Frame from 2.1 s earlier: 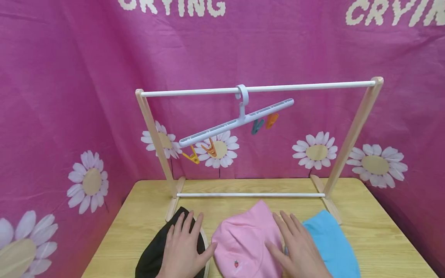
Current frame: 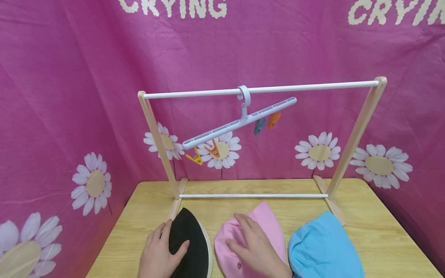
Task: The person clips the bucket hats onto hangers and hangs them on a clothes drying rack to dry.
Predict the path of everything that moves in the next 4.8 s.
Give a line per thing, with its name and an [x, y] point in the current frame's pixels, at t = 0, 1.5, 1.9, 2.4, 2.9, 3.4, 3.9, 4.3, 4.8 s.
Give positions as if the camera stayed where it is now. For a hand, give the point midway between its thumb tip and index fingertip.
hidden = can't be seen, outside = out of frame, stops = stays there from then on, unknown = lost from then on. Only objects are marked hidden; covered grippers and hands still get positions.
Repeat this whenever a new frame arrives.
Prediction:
left hand: [184, 226] [165, 235] [165, 234] [168, 234] [169, 238] [170, 238] [171, 241] [169, 243] [170, 238]
right hand: [234, 222] [212, 233] [206, 230] [204, 231] [199, 234] [198, 238] stops

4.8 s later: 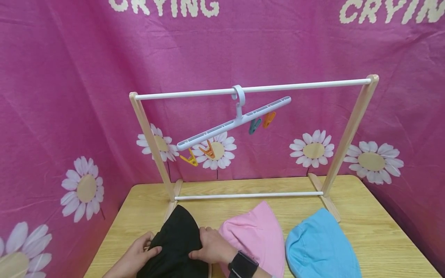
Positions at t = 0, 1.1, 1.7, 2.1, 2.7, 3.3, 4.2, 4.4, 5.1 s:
black bucket hat: [176, 247] [174, 247] [174, 248] [173, 248] [177, 247] [178, 246] [182, 244] [183, 243] [187, 241]
left hand: [166, 242] [163, 238] [164, 238] [163, 236] [167, 229] [169, 227] [174, 220] [177, 221] [183, 217]
right hand: [198, 240] [198, 233] [195, 235] [194, 233] [198, 231] [199, 227] [199, 219] [201, 218] [203, 213]

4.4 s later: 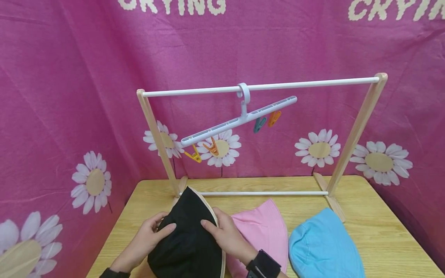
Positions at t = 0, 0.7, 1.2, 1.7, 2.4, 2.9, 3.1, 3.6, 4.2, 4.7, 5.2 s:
black bucket hat: [187, 238] [191, 236] [193, 234] [194, 231] [193, 229] [193, 229] [193, 229] [194, 228] stops
left hand: [181, 216] [187, 213] [190, 210] [192, 205] [192, 203] [193, 202] [193, 203] [195, 203] [196, 200] stops
right hand: [205, 214] [206, 209] [207, 205] [208, 199] [209, 192] [210, 186] [209, 185] [207, 183] [208, 180] stops

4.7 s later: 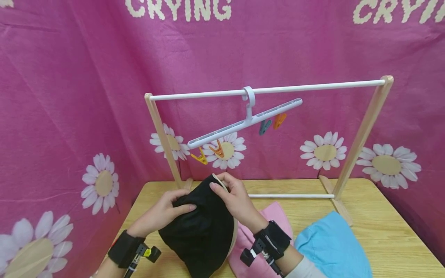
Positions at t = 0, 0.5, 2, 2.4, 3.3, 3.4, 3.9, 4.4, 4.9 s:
black bucket hat: [201, 227] [200, 227] [203, 224] [203, 222] [206, 222] [206, 222] [206, 221] [205, 217] [205, 213]
left hand: [202, 200] [201, 199] [204, 185] [202, 175] [205, 151] [204, 150] [202, 148] [201, 149] [202, 152]
right hand: [214, 182] [215, 182] [220, 175] stops

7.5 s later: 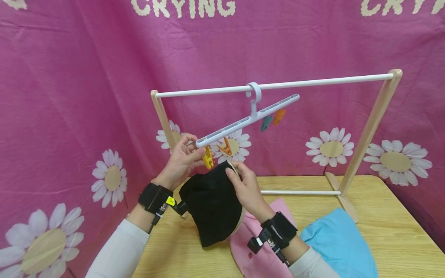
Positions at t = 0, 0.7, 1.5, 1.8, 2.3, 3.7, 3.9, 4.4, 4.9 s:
black bucket hat: [213, 204] [211, 204] [210, 207] [210, 206] [209, 204] [206, 200] [204, 198] [204, 199] [206, 202]
left hand: [204, 145] [199, 144] [203, 145] [207, 146] [210, 146] [212, 147] [210, 146] [208, 148] [210, 154]
right hand: [228, 167] [228, 168] [225, 170] [223, 170] [223, 169] [224, 165] [222, 167] [220, 169] [218, 175]

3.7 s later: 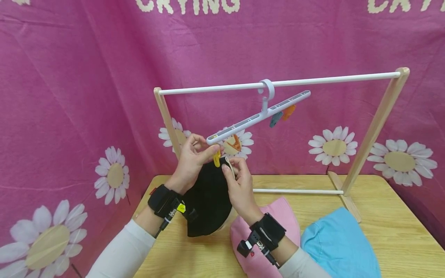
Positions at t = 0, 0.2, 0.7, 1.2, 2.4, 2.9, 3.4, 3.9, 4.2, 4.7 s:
left hand: [215, 145] [213, 144] [211, 146] [213, 153] [223, 177] [233, 189] [238, 196] [239, 203] [245, 212] [253, 223]
right hand: [227, 164] [225, 165] [223, 167] [221, 173] [231, 176] [244, 179] [256, 186] [265, 191] [272, 195] [278, 202]

